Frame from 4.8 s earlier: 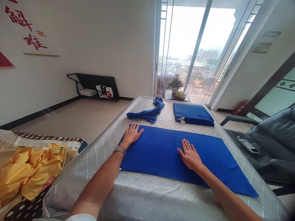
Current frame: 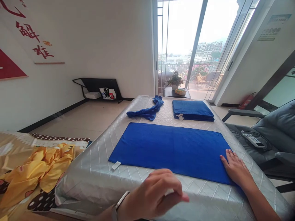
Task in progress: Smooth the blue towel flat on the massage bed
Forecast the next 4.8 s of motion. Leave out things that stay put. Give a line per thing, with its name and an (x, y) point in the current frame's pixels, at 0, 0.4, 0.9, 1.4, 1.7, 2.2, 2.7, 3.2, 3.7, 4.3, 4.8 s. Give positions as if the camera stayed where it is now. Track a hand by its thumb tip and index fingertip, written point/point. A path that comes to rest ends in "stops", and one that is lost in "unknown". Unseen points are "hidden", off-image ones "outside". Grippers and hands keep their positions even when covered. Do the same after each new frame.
left hand: (177, 189)/(178, 186) (172, 160)/(170, 145) (133, 154)/(127, 142) (132, 154)/(125, 142) (132, 153)/(125, 142) (131, 154)/(125, 143) (168, 148)/(165, 137) (141, 134)/(135, 128) (136, 133)/(130, 127) stops
right hand: (222, 158)/(226, 151) (217, 160)/(219, 150) (217, 163)/(217, 152) (211, 157)/(214, 148) (174, 147)/(177, 138) (206, 146)/(211, 140) (211, 145)/(216, 141) (211, 145)/(216, 141) (199, 141)/(202, 135) (189, 135)/(191, 129) (211, 135)/(215, 132)

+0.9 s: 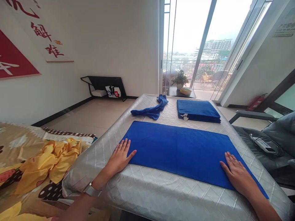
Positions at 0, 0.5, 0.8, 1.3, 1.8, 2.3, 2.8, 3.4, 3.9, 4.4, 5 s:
left hand: (136, 152)/(131, 140) (135, 152)/(128, 140) (135, 152)/(129, 140) (134, 152)/(128, 141) (171, 148)/(168, 137) (144, 133)/(139, 127) (139, 131)/(133, 126) (139, 131)/(134, 126) (138, 132)/(133, 126) (178, 134)/(174, 127) (146, 125)/(144, 121)
right hand: (223, 166)/(223, 155) (216, 160)/(220, 151) (178, 147)/(181, 138) (212, 148)/(217, 142) (217, 148)/(222, 143) (217, 148)/(223, 144) (204, 143)/(208, 137) (193, 136)/(196, 130) (217, 137)/(222, 134) stops

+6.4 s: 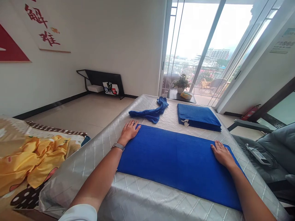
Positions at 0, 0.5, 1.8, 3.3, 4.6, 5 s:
right hand: (211, 145)/(214, 141) (216, 145)/(220, 142) (216, 146)/(221, 142) (216, 146)/(220, 143) (195, 151)/(199, 144) (225, 156)/(231, 152)

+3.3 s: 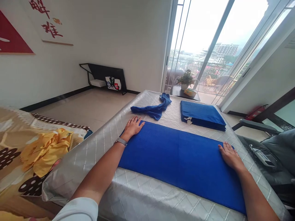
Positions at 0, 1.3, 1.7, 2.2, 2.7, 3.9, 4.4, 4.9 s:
right hand: (219, 146)/(223, 143) (197, 151)/(201, 143) (229, 157)/(235, 153) (175, 153)/(180, 143) (206, 167)/(213, 157) (200, 183)/(206, 168) (241, 196)/(247, 184) (208, 171)/(212, 159)

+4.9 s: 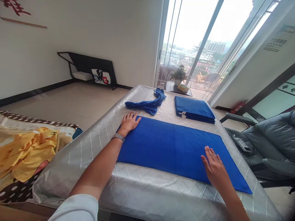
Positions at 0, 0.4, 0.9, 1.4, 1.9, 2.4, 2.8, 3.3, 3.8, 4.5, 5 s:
left hand: (140, 118)/(136, 113) (140, 118)/(136, 113) (140, 118)/(136, 113) (140, 118)/(138, 113) (179, 134)/(176, 126) (152, 123)/(147, 117) (139, 118)/(133, 113) (139, 118)/(134, 114) (177, 135)/(173, 126) (143, 126)/(137, 120) (134, 124)/(128, 117)
right hand: (202, 158)/(205, 148) (172, 132)/(176, 126) (204, 135)/(208, 132) (211, 136)/(215, 134) unknown

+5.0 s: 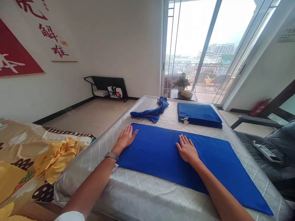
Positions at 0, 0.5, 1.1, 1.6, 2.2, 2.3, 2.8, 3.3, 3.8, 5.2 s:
left hand: (137, 132)/(132, 126) (182, 154)/(178, 141) (133, 142)/(128, 134) (133, 143)/(128, 134) (176, 161)/(175, 147) (183, 163)/(180, 148) (138, 152)/(135, 141) (129, 151)/(125, 140) (129, 151)/(125, 140) (139, 159)/(136, 145)

